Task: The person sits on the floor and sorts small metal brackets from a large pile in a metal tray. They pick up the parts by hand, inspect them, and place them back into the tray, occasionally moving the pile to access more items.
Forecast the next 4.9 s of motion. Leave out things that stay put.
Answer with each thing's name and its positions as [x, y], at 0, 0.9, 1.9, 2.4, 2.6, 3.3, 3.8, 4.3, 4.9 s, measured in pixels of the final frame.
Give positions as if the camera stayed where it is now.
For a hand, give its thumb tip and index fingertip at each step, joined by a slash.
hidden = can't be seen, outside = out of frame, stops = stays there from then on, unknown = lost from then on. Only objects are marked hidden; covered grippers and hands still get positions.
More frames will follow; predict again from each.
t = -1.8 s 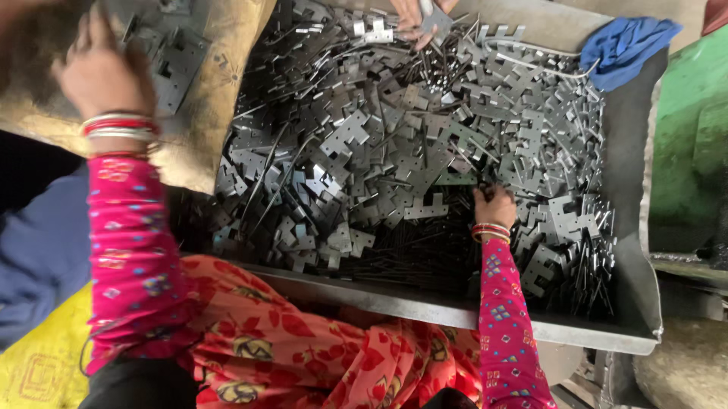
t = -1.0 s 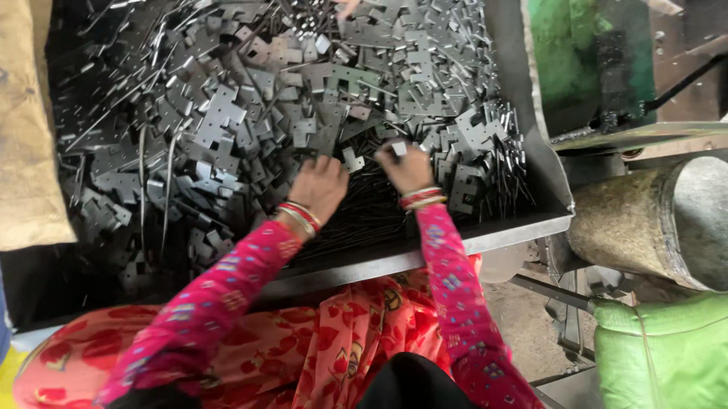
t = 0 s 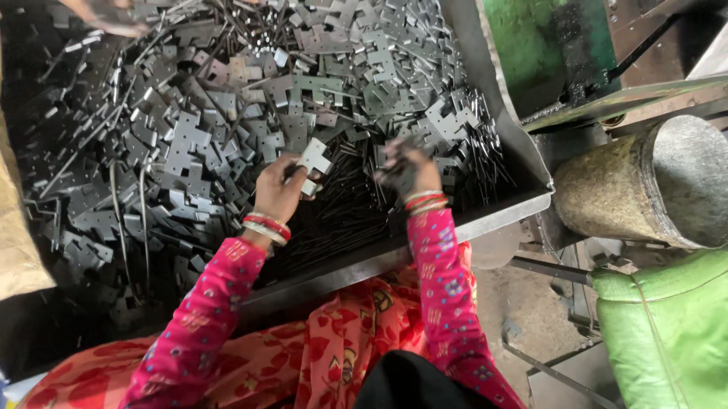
notched steel bracket: hidden hidden [331, 199] [448, 162] [393, 170] [422, 161] [309, 216] [337, 220] [303, 205]
notched steel bracket: hidden hidden hidden hidden [257, 175] [257, 161] [287, 208] [274, 181] [296, 181]
left hand: [306, 169]/[309, 162] [185, 226]/[184, 194] [249, 200]/[248, 192] [272, 203]/[277, 191] [279, 196]/[279, 188] [250, 175]/[225, 141] [295, 214]/[290, 204] [264, 187]/[255, 182] [288, 207]/[280, 188]
right hand: [407, 146]/[400, 144] [348, 151]/[354, 131] [340, 211]/[342, 196] [500, 150]/[467, 137] [410, 136]/[391, 141] [417, 152]/[418, 148] [312, 186]/[299, 187] [325, 187]/[316, 180] [302, 192]/[310, 178]

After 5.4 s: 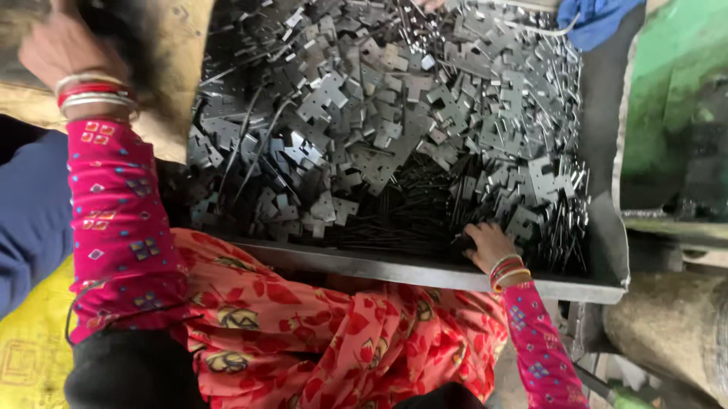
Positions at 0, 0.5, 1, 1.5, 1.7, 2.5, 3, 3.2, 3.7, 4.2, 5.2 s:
notched steel bracket: hidden [473, 230] [492, 210] [599, 205] [572, 247] [460, 207] [457, 209] [402, 201] hidden hidden hidden
notched steel bracket: hidden hidden hidden [378, 198] [376, 197] [413, 189] [412, 175] [403, 176] hidden hidden hidden
notched steel bracket: hidden hidden hidden hidden hidden hidden hidden hidden [470, 212] [466, 202] [510, 236]
left hand: [89, 41]/[66, 14] [365, 176]/[366, 169] [366, 210]/[367, 204] [377, 208]/[374, 198] [382, 190]/[387, 180] [402, 181]/[394, 190] [407, 187]/[405, 169] [397, 193]/[399, 173] [65, 6]/[74, 28] [224, 55]/[212, 63] [388, 214]/[386, 201]
right hand: [469, 258]/[470, 237] [471, 230]/[474, 219] [491, 215]/[498, 213] [577, 238]/[602, 233] [567, 235]/[558, 224] [446, 208]/[455, 202] [453, 202]/[439, 196] [407, 191]/[412, 176] [466, 223]/[485, 214] [458, 204]/[467, 202] [523, 231]/[507, 222]

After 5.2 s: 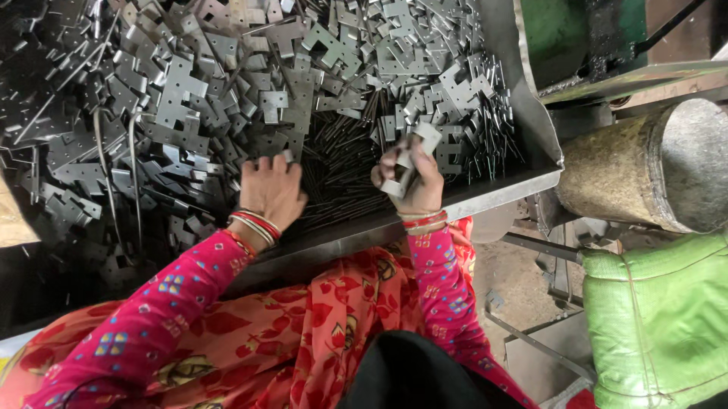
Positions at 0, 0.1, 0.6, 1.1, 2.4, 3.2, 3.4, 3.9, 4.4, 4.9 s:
notched steel bracket: [409, 160] [395, 150] [321, 175] [365, 145] hidden hidden hidden hidden hidden hidden
notched steel bracket: [276, 150] [301, 175] [257, 131] [259, 142] hidden hidden hidden hidden hidden hidden
notched steel bracket: hidden hidden hidden hidden hidden [380, 132] [427, 145] [314, 189] [337, 187] [362, 185]
notched steel bracket: hidden hidden hidden hidden hidden hidden hidden hidden [307, 178] [270, 137]
left hand: [295, 189]/[287, 177] [306, 183]/[293, 174] [255, 139]/[235, 122] [256, 133]/[260, 126] [209, 149]/[207, 111] [142, 144]/[129, 151] [252, 171]/[250, 160] [269, 162]/[266, 158] [308, 173]/[300, 169] [274, 140]/[274, 137]
right hand: [419, 150]/[401, 148] [395, 145]/[379, 142] [336, 187]/[326, 174] [346, 156]/[353, 144] [371, 178]/[382, 170] [408, 152]/[404, 129] [433, 161]/[416, 153] [319, 198]/[313, 186] [305, 216]/[299, 199] [356, 174]/[342, 168]

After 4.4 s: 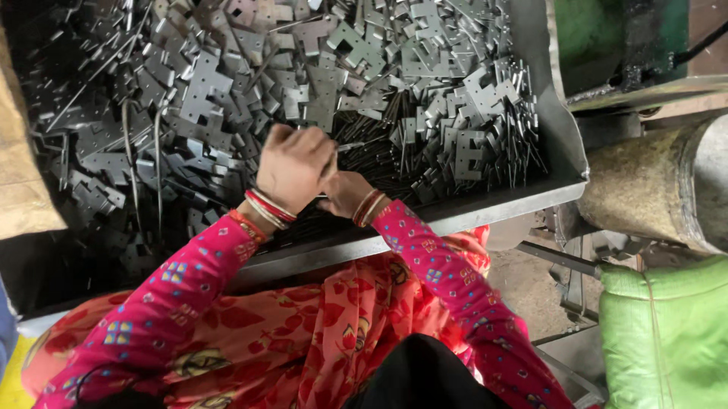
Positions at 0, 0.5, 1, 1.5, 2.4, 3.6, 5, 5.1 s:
notched steel bracket: [355, 178] [380, 177] hidden hidden hidden hidden hidden hidden
notched steel bracket: [328, 166] [295, 123] [69, 45] hidden hidden hidden hidden hidden
notched steel bracket: hidden hidden hidden hidden [428, 170] [405, 161] hidden hidden
notched steel bracket: hidden hidden hidden hidden [317, 153] [298, 105] hidden hidden
left hand: [329, 161]/[322, 157] [298, 126]/[299, 123] [64, 88]/[48, 65] outside [309, 162]/[303, 151] [287, 124]/[285, 97] outside outside
right hand: [320, 205]/[316, 188] [374, 166]/[361, 160] [391, 190]/[407, 177] [397, 187]/[406, 171] [418, 175]/[406, 159] [418, 133]/[410, 139] [404, 192]/[420, 181] [406, 191]/[419, 181]

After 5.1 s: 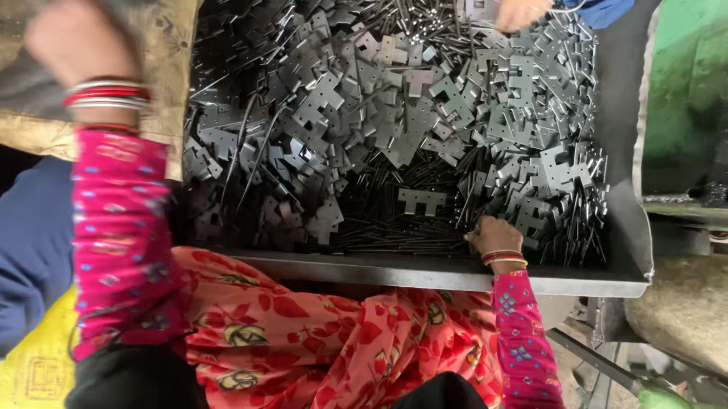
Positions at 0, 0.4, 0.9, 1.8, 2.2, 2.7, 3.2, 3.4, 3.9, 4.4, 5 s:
notched steel bracket: [422, 201] [422, 201] [435, 205] [389, 180] [401, 196] hidden hidden hidden hidden hidden hidden
notched steel bracket: hidden [473, 217] [585, 241] [500, 184] [430, 220] hidden hidden hidden hidden hidden hidden
notched steel bracket: hidden hidden hidden hidden hidden hidden hidden [485, 189] [521, 192] [549, 184] hidden
notched steel bracket: hidden hidden hidden hidden hidden hidden hidden hidden hidden [413, 200] [392, 205]
left hand: [97, 18]/[94, 29] [257, 65]/[244, 55] [436, 201]/[439, 192] [397, 186]/[391, 177] [417, 213]/[415, 182] [85, 58]/[72, 35] [327, 141]/[325, 137] [372, 157]/[383, 136] [385, 141]/[398, 115] [399, 205]/[405, 195] [387, 199]/[391, 183]
right hand: [466, 241]/[482, 236] [460, 218]/[469, 214] [653, 242]/[602, 213] [483, 186]/[484, 192] [443, 194]/[428, 183] [469, 185]/[491, 182] [466, 182]/[494, 167] [467, 194]/[487, 182] [542, 227]/[551, 215] [566, 182]/[535, 163] [465, 176]/[479, 179]

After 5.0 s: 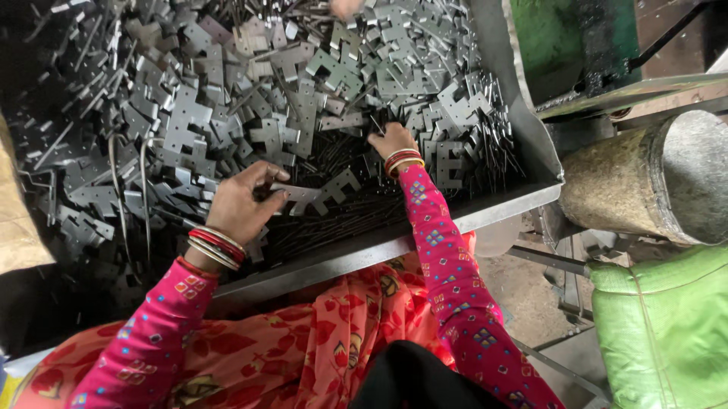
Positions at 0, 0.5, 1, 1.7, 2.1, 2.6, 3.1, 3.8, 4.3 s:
notched steel bracket: hidden hidden [450, 145] [321, 186] hidden hidden hidden hidden hidden
notched steel bracket: [293, 197] [295, 173] [274, 154] [305, 173] [227, 118] hidden hidden hidden hidden
notched steel bracket: hidden hidden hidden hidden hidden [371, 173] [381, 155] [381, 145] [374, 155]
left hand: [285, 193]/[283, 175] [274, 179]/[279, 160] [263, 170]/[268, 155] [288, 188]/[291, 180] [210, 162]/[207, 132] outside [237, 165]/[228, 157] [282, 178]/[285, 165] [234, 135]/[240, 116]
right hand: [370, 137]/[385, 135] [370, 135]/[382, 139] [447, 133]/[446, 131] [344, 177]/[345, 156] [364, 180]/[379, 156] [363, 181]/[371, 160] [409, 146]/[403, 133] [373, 152]/[365, 143] [323, 191]/[321, 179]

